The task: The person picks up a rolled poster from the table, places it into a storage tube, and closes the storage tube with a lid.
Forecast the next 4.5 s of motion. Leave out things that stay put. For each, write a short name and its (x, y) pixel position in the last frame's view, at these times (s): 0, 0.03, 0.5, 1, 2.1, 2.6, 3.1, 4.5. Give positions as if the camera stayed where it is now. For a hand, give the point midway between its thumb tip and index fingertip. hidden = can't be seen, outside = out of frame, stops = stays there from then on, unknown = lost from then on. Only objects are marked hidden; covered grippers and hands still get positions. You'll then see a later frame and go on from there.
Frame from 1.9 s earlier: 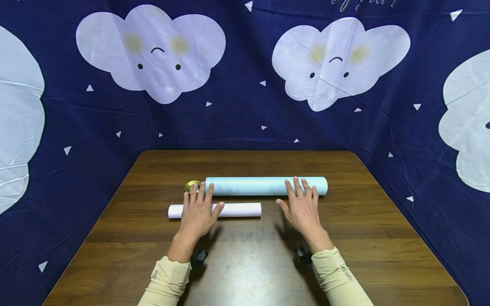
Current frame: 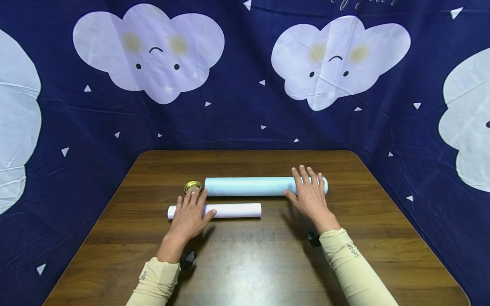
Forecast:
left hand: (211, 200) (211, 200) (210, 202) (210, 205) (205, 209) stops

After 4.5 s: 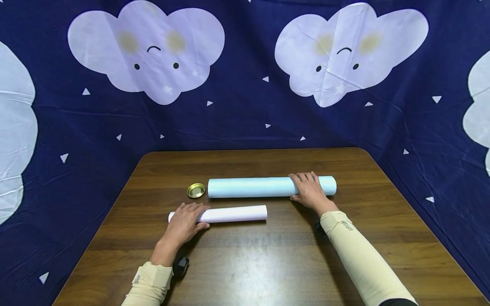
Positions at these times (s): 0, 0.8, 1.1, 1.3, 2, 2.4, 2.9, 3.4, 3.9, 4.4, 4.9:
white rolled poster: (218, 215) (216, 214) (215, 214) (214, 213) (210, 211) (209, 210) (204, 208) (197, 207) (190, 206) (180, 205) (174, 203)
light blue storage tube: (272, 187) (272, 187) (272, 187) (273, 187) (281, 183) (286, 182) (296, 182) (303, 181) (308, 180) (311, 180) (315, 181)
left hand: (209, 217) (207, 216) (206, 216) (204, 215) (200, 213) (199, 212) (194, 210) (187, 209) (180, 208) (169, 208) (165, 205)
right hand: (291, 187) (290, 188) (290, 188) (292, 187) (300, 183) (306, 183) (316, 183) (325, 182) (330, 181) (334, 181) (338, 182)

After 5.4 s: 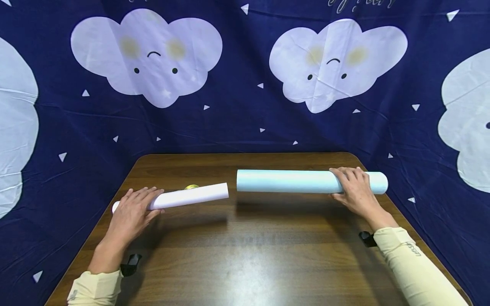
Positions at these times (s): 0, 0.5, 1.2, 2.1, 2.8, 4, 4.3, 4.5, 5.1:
white rolled poster: (172, 199) (171, 198) (174, 196) (185, 193) (197, 192) (209, 191) stops
light blue storage tube: (311, 182) (312, 182) (311, 183) (311, 184) (309, 184) (297, 185) (293, 185) (291, 185) (288, 185)
right hand: (332, 183) (335, 183) (334, 183) (334, 184) (332, 185) (320, 185) (317, 184) (315, 184) (311, 185)

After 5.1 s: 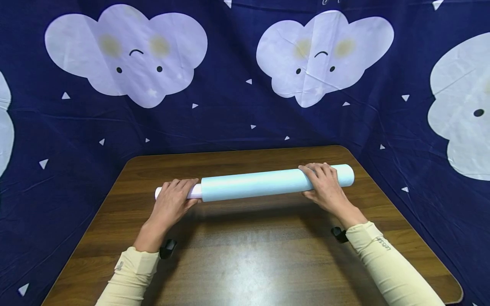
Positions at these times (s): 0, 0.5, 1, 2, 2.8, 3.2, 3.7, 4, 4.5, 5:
white rolled poster: (196, 191) (198, 191) (197, 191) (193, 194) (195, 195) (195, 196) (197, 194) (199, 194) (204, 194) (207, 192)
left hand: (199, 191) (202, 190) (201, 190) (173, 196) (168, 198) (173, 197) (182, 194) (189, 193) (199, 194) (207, 192)
right hand: (302, 181) (303, 181) (304, 180) (311, 182) stops

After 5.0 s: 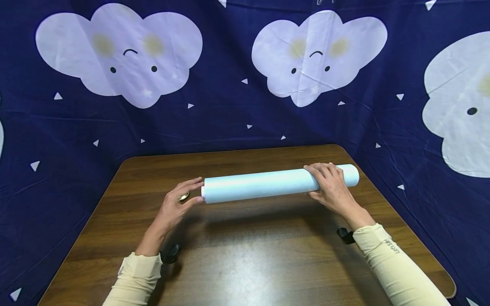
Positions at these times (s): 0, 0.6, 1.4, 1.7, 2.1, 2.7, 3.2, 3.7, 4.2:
left hand: (203, 193) (209, 193) (192, 185) (187, 182) (183, 184) (182, 189) stops

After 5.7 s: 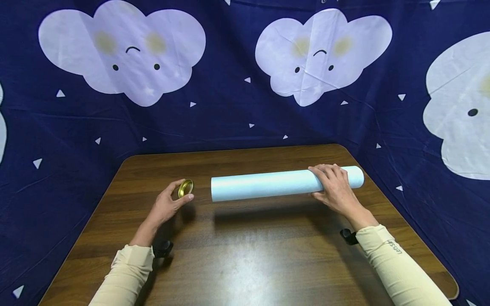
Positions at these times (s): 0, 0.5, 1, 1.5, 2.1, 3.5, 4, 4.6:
round gold metal lid: (185, 189) (195, 188) (202, 187) (209, 188) (210, 191) hidden hidden hidden
left hand: (189, 188) (198, 187) (203, 187) (211, 186) (212, 190) (216, 185) (214, 183) (202, 183)

